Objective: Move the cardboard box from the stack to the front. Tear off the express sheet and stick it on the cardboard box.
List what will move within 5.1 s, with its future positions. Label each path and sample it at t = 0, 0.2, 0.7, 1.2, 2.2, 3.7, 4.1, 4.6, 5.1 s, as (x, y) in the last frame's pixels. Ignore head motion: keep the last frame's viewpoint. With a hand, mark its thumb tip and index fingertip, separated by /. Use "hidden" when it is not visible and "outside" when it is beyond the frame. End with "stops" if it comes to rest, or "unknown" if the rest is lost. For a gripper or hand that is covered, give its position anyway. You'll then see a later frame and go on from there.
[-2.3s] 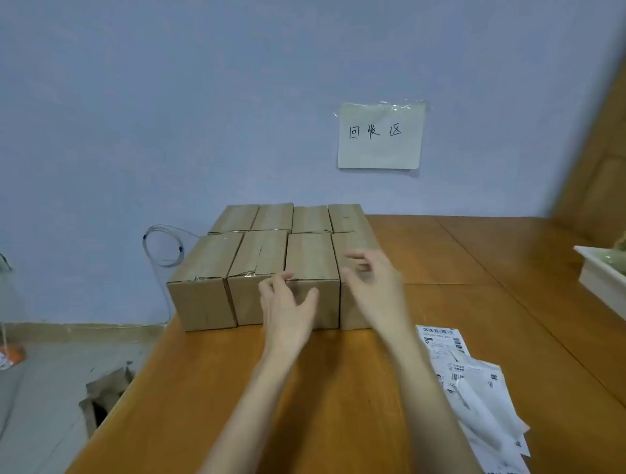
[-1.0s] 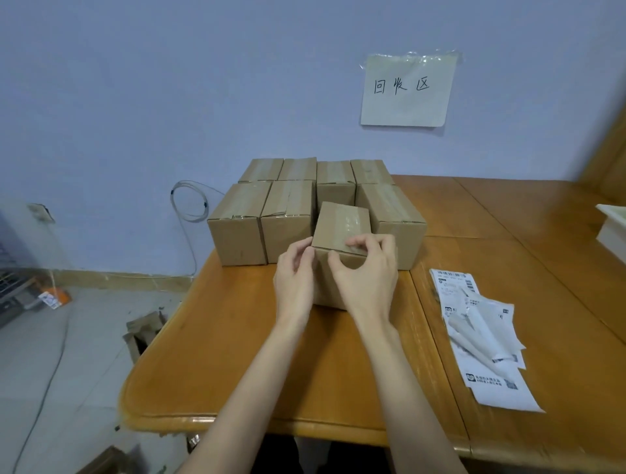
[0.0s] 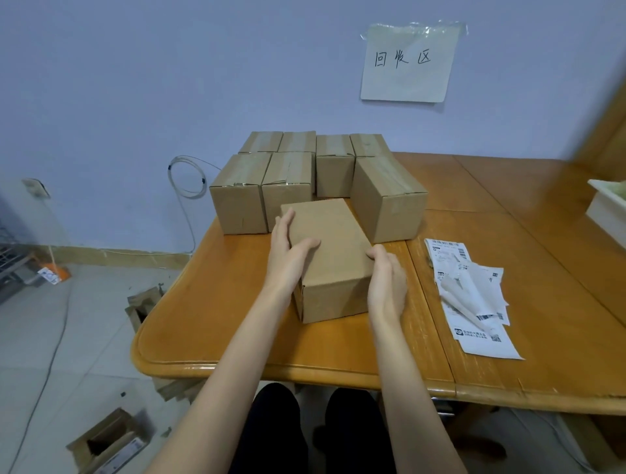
printed express label: (476, 288) (476, 288) (476, 288) (469, 280) (487, 257) (302, 196) (305, 203) (300, 207) (309, 201)
left hand: (321, 235)/(294, 206) (316, 239)/(293, 209) (370, 196)/(371, 176) (453, 271)/(469, 275) (450, 258)/(464, 243) (282, 178)/(282, 169) (258, 180)/(269, 188) (281, 187)/(288, 191) (257, 208)/(265, 217)
right hand: (372, 245)/(364, 256) (361, 243)/(362, 258) (413, 221)/(418, 221) (472, 278)/(479, 270) (499, 222)/(502, 230) (316, 189)/(309, 185) (312, 187)/(308, 183) (299, 192)/(295, 187) (321, 183)/(321, 178)

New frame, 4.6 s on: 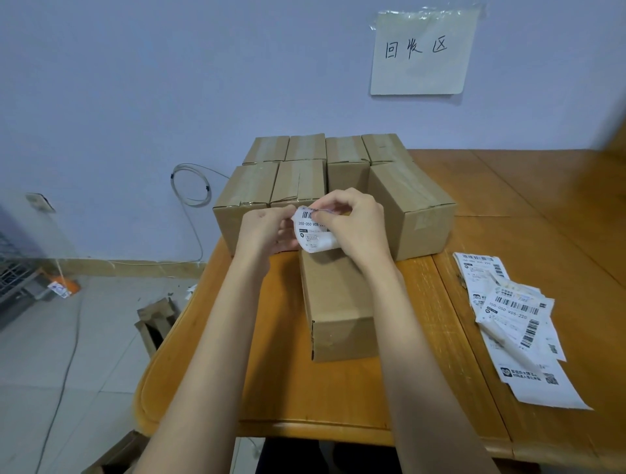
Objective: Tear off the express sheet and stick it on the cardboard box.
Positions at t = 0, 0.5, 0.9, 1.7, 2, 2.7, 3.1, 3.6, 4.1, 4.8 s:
printed express label: (315, 230) (326, 224) (339, 214) (375, 206) (356, 216) (347, 219) (342, 215) (344, 238) (345, 254) (347, 253)
white label backing paper: hidden (288, 236) (289, 251) (282, 292) (286, 323) stops
left hand: (294, 208)/(301, 212) (267, 231)/(276, 242) (251, 244)/(261, 255) (264, 266)/(255, 262) (283, 208)/(283, 213) (341, 245)/(352, 194) (340, 243)/(337, 197) (335, 249)/(330, 215) (351, 257)/(331, 218) (363, 260)/(331, 225)
right hand: (315, 214)/(310, 209) (340, 205)/(340, 200) (365, 193)/(364, 186) (384, 196)/(376, 186) (352, 221)/(351, 195) (322, 254)/(352, 181) (317, 248)/(345, 162) (362, 236)/(353, 215) (363, 243)/(351, 219) (371, 241)/(354, 220)

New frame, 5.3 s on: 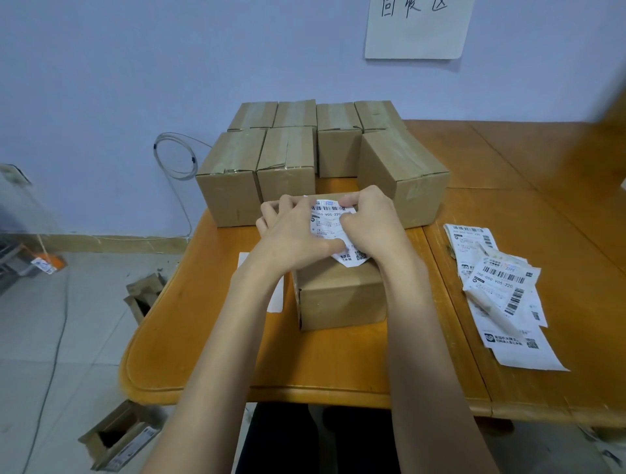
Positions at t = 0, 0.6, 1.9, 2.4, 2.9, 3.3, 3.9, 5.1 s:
printed express label: (335, 231) (330, 228) (324, 234) (328, 234) (330, 233) (333, 234) (336, 233) (322, 233)
left hand: (345, 242)/(320, 198) (353, 245)/(320, 200) (348, 261)/(331, 209) (317, 190)/(320, 213) (329, 225)/(322, 209) (337, 244)/(323, 203) (329, 266)/(322, 207) (330, 265)/(332, 201)
right hand: (357, 214)/(342, 205) (344, 218)/(337, 208) (336, 213)/(314, 203) (338, 206)/(330, 190) (346, 213)/(330, 205) (348, 223)/(326, 203) (354, 279)/(329, 215) (327, 219)/(343, 189)

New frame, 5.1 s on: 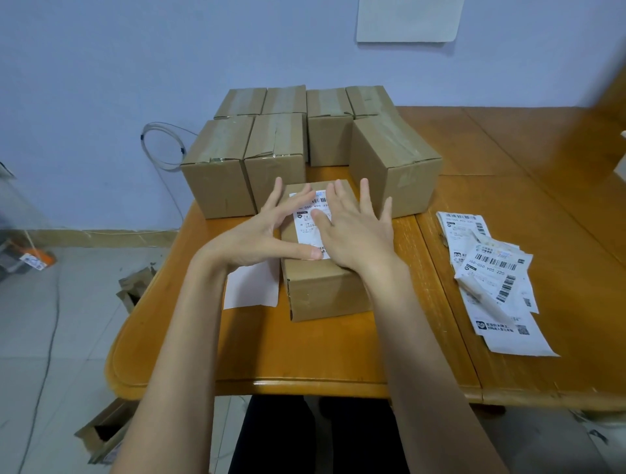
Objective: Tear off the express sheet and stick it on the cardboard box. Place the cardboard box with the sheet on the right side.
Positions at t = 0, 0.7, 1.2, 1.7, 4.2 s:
brown cardboard box: (328, 266) (328, 266) (331, 256) (362, 243) (478, 128)
printed express label: (312, 223) (317, 224) (325, 224) (350, 197) hidden
left hand: (319, 255)/(322, 189) (308, 206)/(288, 170) (301, 227)/(291, 238) (315, 198)/(304, 216) (435, 45)/(401, 46)
right hand: (317, 208)/(332, 177) (326, 208)/(329, 183) (332, 219)/(359, 224) (361, 193)/(393, 214) (428, 91)/(442, 87)

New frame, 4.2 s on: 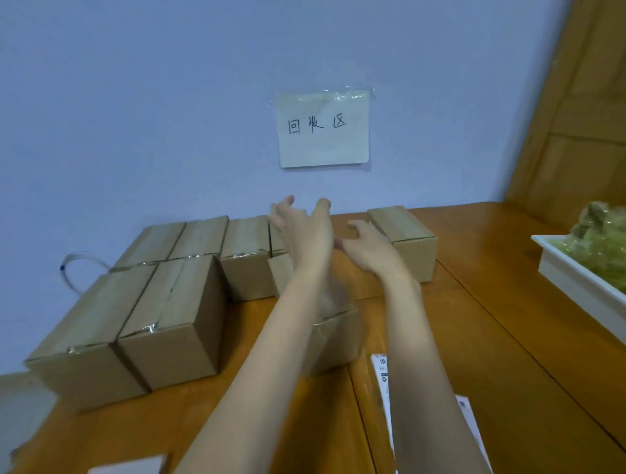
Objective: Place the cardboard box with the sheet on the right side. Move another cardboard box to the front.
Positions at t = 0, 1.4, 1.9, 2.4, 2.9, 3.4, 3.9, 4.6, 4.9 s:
brown cardboard box: (328, 321) (259, 430) (245, 441) stops
printed express label: hidden hidden hidden (399, 380) (383, 383) (393, 374) (418, 359) (381, 360) (376, 363)
printed express label: (443, 465) (443, 465) (437, 471) (413, 457) outside (387, 467) outside outside outside
left hand: (323, 200)/(296, 197) (263, 395)/(275, 375) outside/(402, 444) (405, 448)/(380, 411) (365, 406)/(370, 392) (363, 410)/(371, 400) (380, 444)/(369, 388) (377, 382)/(375, 360) (365, 378)/(370, 362)
right hand: (330, 236)/(348, 224) (294, 362)/(306, 380) (445, 434)/(451, 399) (426, 407)/(428, 398) (398, 398)/(400, 396) (411, 381)/(412, 370) (444, 377)/(454, 351) (423, 359)/(424, 356) (429, 356)/(421, 362)

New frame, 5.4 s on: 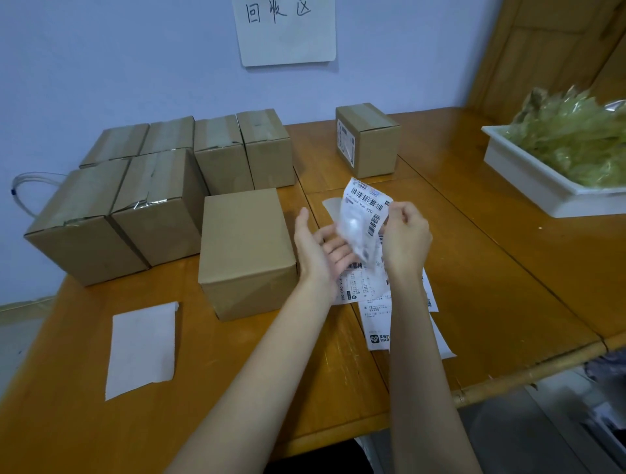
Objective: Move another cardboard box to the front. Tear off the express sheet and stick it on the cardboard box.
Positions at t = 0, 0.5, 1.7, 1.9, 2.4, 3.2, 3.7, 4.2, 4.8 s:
printed express label: (363, 217) (352, 242) (403, 216) (403, 214) (409, 202) (262, 218) (244, 222) (246, 227) (244, 227)
white label backing paper: hidden hidden (359, 256) (363, 261) (367, 278) (285, 291) stops
left hand: (313, 207)/(346, 223) (339, 214)/(354, 222) (318, 231)/(331, 249) (329, 233)/(333, 231) (335, 231)/(337, 235) (246, 212)/(225, 203) (228, 232)/(225, 199) (230, 240)/(227, 212) (234, 236)/(230, 225)
right hand: (397, 205)/(382, 213) (367, 213)/(368, 214) (430, 171)/(414, 200) (428, 164)/(417, 192) (430, 162)/(422, 186) (267, 178)/(284, 197) (255, 183)/(259, 183) (256, 189)/(261, 189) (257, 193)/(258, 189)

